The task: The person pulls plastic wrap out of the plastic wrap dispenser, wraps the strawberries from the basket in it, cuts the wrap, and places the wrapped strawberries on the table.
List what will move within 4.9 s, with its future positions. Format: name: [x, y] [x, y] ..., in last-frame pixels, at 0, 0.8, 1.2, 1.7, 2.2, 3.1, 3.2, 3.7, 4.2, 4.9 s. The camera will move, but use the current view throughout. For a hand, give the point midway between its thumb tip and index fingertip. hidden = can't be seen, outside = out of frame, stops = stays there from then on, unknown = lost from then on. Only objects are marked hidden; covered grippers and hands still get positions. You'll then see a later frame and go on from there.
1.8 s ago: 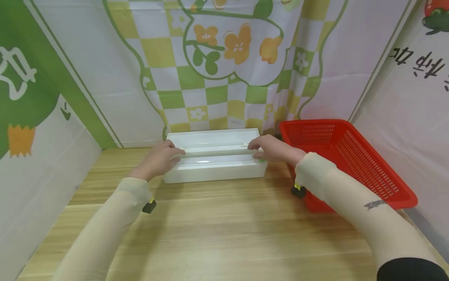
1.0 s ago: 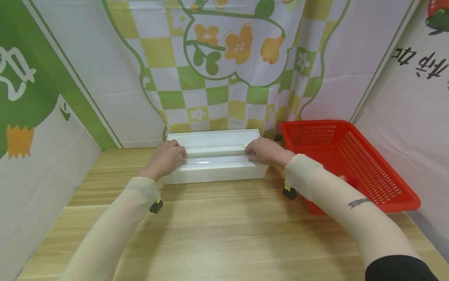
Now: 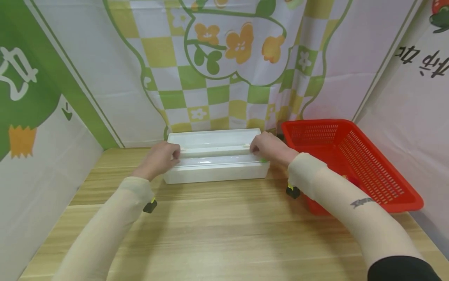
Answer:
clear plastic wrap sheet: [215, 158] [214, 157] [214, 156] [214, 154] [213, 148] [212, 131] [212, 130] [211, 120] [209, 110] [208, 103]
left hand: [173, 160] [170, 155] [169, 154] [167, 148] [162, 138] [153, 109] [152, 105] [146, 85] [138, 63] [126, 49]
right hand: [247, 151] [250, 148] [249, 146] [250, 141] [252, 130] [254, 101] [255, 97] [257, 78] [258, 59] [263, 42]

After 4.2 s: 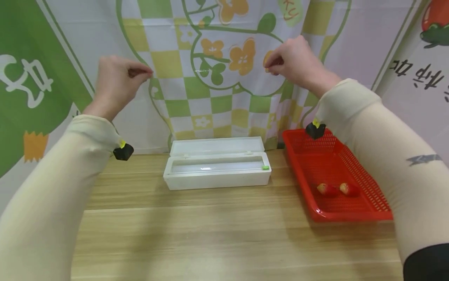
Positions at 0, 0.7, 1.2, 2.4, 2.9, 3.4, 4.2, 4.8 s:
clear plastic wrap sheet: [213, 119] [212, 112] [212, 118] [212, 181] [219, 221] [223, 233] [223, 228] [222, 227]
left hand: [148, 75] [138, 62] [129, 80] [113, 198] [133, 266] outside [159, 280] outside
right hand: [260, 71] [264, 56] [273, 72] [287, 179] [294, 236] [287, 259] [272, 258] [273, 265]

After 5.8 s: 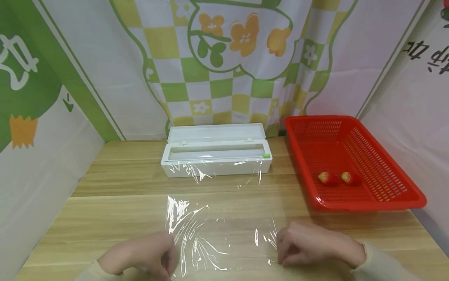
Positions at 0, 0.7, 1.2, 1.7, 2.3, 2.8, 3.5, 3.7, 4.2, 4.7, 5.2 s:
left hand: [161, 275] [158, 267] [157, 266] [159, 266] [160, 267] [159, 267] stops
right hand: [274, 261] [275, 261] [280, 252] [293, 212] [315, 167] [317, 167] [317, 175] stops

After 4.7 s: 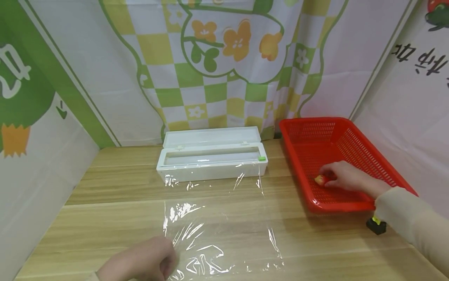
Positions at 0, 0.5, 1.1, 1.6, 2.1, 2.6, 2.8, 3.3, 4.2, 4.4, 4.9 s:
red and yellow strawberry: [324, 180] [324, 179] [323, 164] [313, 156] [286, 169] [258, 197] [252, 202] [236, 214] [221, 232] [220, 235] [221, 238]
right hand: [311, 180] [312, 179] [313, 166] [306, 157] [279, 170] [249, 196] [243, 200] [226, 213] [211, 232] [211, 235] [212, 238]

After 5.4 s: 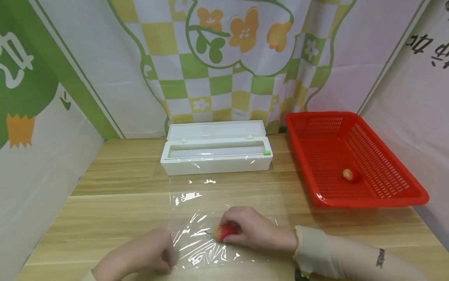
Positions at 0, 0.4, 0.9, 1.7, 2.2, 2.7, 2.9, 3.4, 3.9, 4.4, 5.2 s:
clear plastic wrap sheet: [222, 212] [223, 212] [222, 212] [220, 211] [220, 208] [220, 203] stops
left hand: [161, 267] [164, 266] [184, 267] [187, 263] [194, 254] [196, 238] [195, 233] [195, 227] [193, 226] [184, 241] [160, 242]

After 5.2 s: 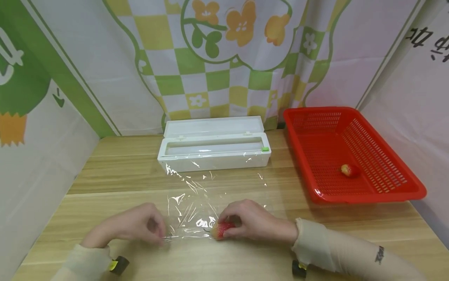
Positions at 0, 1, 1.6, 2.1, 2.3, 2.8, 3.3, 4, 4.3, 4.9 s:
left hand: [158, 240] [215, 231] [217, 230] [215, 230] [215, 230] [215, 230] [214, 231] [215, 229] [215, 228] [213, 220]
right hand: [214, 229] [214, 228] [217, 227] [244, 226] [247, 223] [253, 222] [264, 221] [231, 237] [221, 236] [217, 225]

